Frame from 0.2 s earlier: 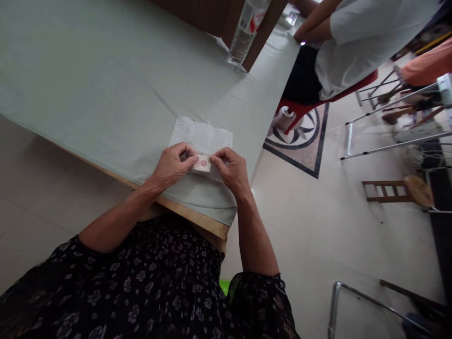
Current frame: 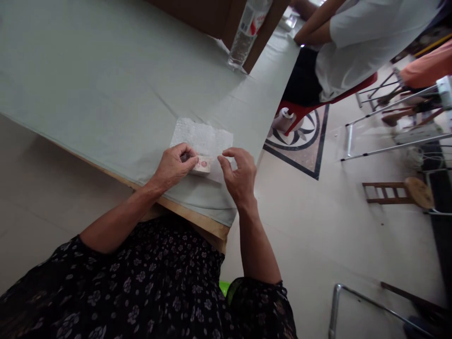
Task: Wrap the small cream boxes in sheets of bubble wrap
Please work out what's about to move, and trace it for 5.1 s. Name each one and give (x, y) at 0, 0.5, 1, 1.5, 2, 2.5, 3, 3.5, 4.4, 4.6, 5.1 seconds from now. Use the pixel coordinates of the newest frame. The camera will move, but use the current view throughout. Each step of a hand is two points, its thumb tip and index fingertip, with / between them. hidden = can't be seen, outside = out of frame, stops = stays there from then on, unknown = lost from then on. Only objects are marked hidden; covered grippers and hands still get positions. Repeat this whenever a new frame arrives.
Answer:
sheet of bubble wrap: (203, 152) (202, 150) (201, 150) (199, 149) (200, 149) (206, 148) (209, 147) (209, 147) (212, 154) (212, 155) (209, 150)
left hand: (198, 158)/(194, 160) (197, 157)/(193, 159) (177, 157)/(174, 152) (179, 160)/(169, 159) (179, 160)/(174, 150) (192, 155)/(196, 139) (192, 159)/(192, 139) (197, 163)/(202, 162) (202, 164)/(205, 165) stops
right hand: (220, 154)/(219, 158) (204, 168)/(200, 164) (202, 169)/(196, 162) (201, 166)/(196, 163) (201, 166)/(196, 163) (202, 166)/(197, 162) (200, 167)/(198, 163) (202, 168)/(199, 165) (222, 168)/(233, 161) (218, 166)/(229, 154) (206, 160)/(208, 146)

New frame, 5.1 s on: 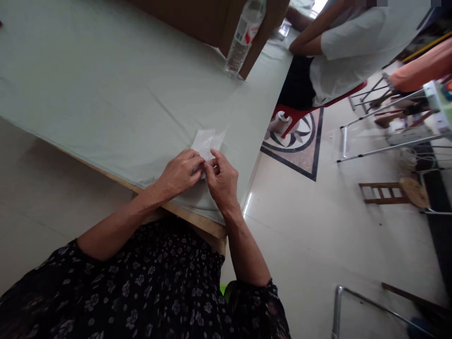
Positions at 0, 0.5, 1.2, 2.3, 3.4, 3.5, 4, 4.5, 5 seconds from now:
sheet of bubble wrap: (207, 153) (206, 153) (205, 153) (206, 153) (204, 176) (203, 176) (202, 177) (204, 172) (200, 165)
left hand: (199, 167)/(202, 169) (200, 171)/(201, 161) (200, 171)/(206, 157) (201, 171)/(212, 157) (197, 170)/(197, 159) (198, 171)/(199, 158) (193, 171)/(195, 164) (196, 172)/(196, 167) (197, 166)/(196, 163)
right hand: (205, 163)/(206, 149) (209, 174)/(206, 149) (209, 158)/(209, 139) (204, 145)/(212, 147) (204, 172)/(198, 172) (203, 173)/(197, 174) (205, 178)/(198, 173) (206, 169)/(201, 167) (191, 175)/(199, 154)

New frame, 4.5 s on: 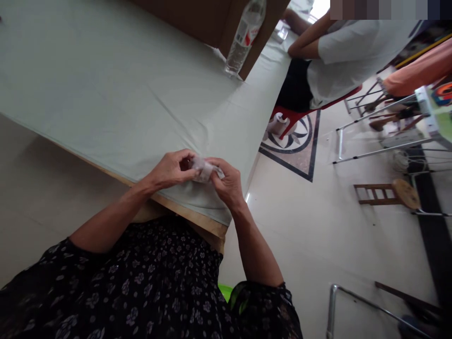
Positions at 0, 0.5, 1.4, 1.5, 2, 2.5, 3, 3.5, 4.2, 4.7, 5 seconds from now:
small cream box with red logo: hidden (199, 169) (195, 173) (194, 174) (194, 174) (195, 173) (195, 164) (196, 163) (200, 159) stops
sheet of bubble wrap: (205, 170) (201, 164) (195, 167) (195, 167) (196, 167) (195, 169) (195, 163) (196, 163) (199, 158) stops
left hand: (197, 170)/(197, 165) (198, 165)/(197, 161) (196, 168)/(201, 156) (195, 169)/(201, 157) (193, 167)/(199, 155) (194, 167)/(200, 158) (194, 156)/(196, 153) (191, 156)/(196, 155) (190, 157)/(191, 143) (188, 164)/(190, 138) (189, 165)/(193, 140)
right hand: (206, 168)/(202, 166) (191, 174)/(199, 153) (203, 157)/(203, 157) (201, 156)/(202, 157) (192, 168)/(198, 161) (199, 152)/(197, 157) (199, 155)/(195, 157) (194, 172)/(199, 152) (193, 169)/(200, 147) (195, 171)/(207, 143) (197, 169)/(206, 146)

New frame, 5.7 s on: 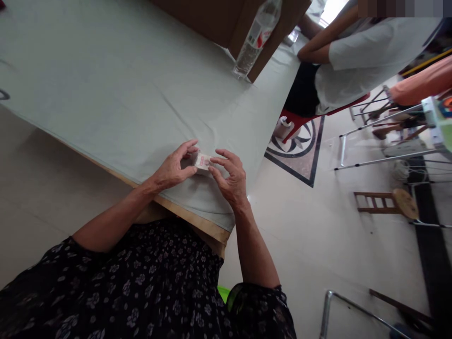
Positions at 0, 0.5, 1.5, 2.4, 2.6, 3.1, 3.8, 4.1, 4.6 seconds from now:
small cream box with red logo: (203, 163) (201, 161) (207, 169) (203, 172) (205, 175) (204, 179) (211, 171) stops
sheet of bubble wrap: (203, 162) (202, 160) (209, 163) (208, 159) (208, 160) (203, 161) (208, 160) (209, 158) (209, 151)
left hand: (195, 168)/(199, 141) (195, 168)/(200, 144) (204, 178)/(209, 146) (201, 173)/(208, 157) (200, 172)/(207, 153) (203, 170)/(207, 151) (195, 167)/(187, 169) (175, 149)/(174, 153) (193, 159)/(195, 152)
right hand: (209, 166)/(208, 161) (206, 161)/(202, 161) (224, 119)/(221, 125) (202, 154)/(209, 162) (214, 155)/(213, 161) (213, 154)/(209, 157) (227, 150)/(222, 158) (238, 145)/(234, 151) (226, 158)/(227, 151)

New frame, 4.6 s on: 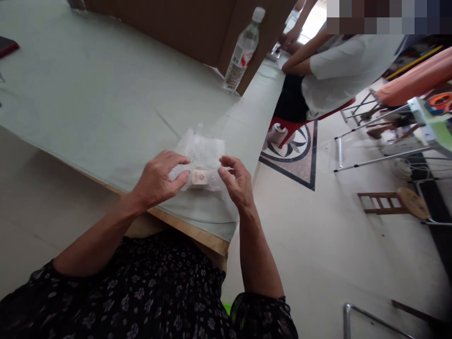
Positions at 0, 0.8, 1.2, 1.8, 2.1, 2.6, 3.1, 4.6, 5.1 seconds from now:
small cream box with red logo: (200, 177) (200, 177) (200, 177) (208, 164) (240, 151) (240, 148) (240, 148) (196, 167) (195, 168)
sheet of bubble wrap: (201, 162) (197, 176) (200, 170) (195, 167) stops
left hand: (187, 170)/(188, 163) (172, 167)/(171, 152) (177, 157)/(185, 146) (187, 190)/(191, 160) (183, 193)/(186, 162) (176, 185)/(182, 169) (177, 178)/(183, 165) (185, 190)/(187, 159) (185, 190)/(187, 159)
right hand: (219, 168)/(220, 160) (222, 168)/(225, 161) (223, 159)/(222, 149) (206, 171)/(209, 157) (238, 155)/(247, 146) (193, 179)/(197, 164) (200, 179)/(203, 166) (192, 177)/(191, 155) (192, 176)/(190, 157)

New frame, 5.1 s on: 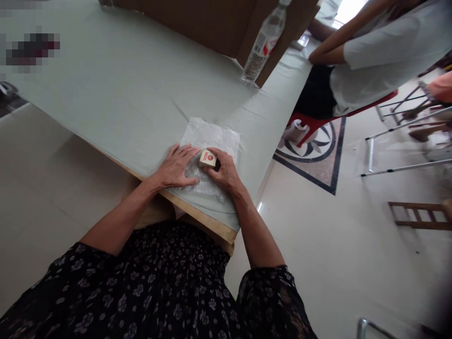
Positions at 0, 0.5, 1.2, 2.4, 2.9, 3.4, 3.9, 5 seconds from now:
small cream box with red logo: (208, 159) (207, 159) (208, 158) (207, 166) hidden hidden hidden (211, 168)
sheet of bubble wrap: (208, 158) (208, 158) (212, 147) (209, 153) (206, 150) (204, 150) (205, 147) (217, 156)
left hand: (197, 181)/(200, 150) (182, 191)/(191, 172) (201, 156)/(201, 159) (210, 162)/(204, 165) (187, 157)/(189, 154) (184, 158)/(173, 154) (189, 158)/(183, 160) (208, 164)/(209, 164)
right hand: (204, 167)/(203, 149) (207, 169)/(207, 145) (224, 166)/(220, 152) (234, 160)/(233, 156) (205, 172)/(201, 162) (204, 170)/(201, 163) (203, 168)/(201, 165) (225, 169)/(239, 158)

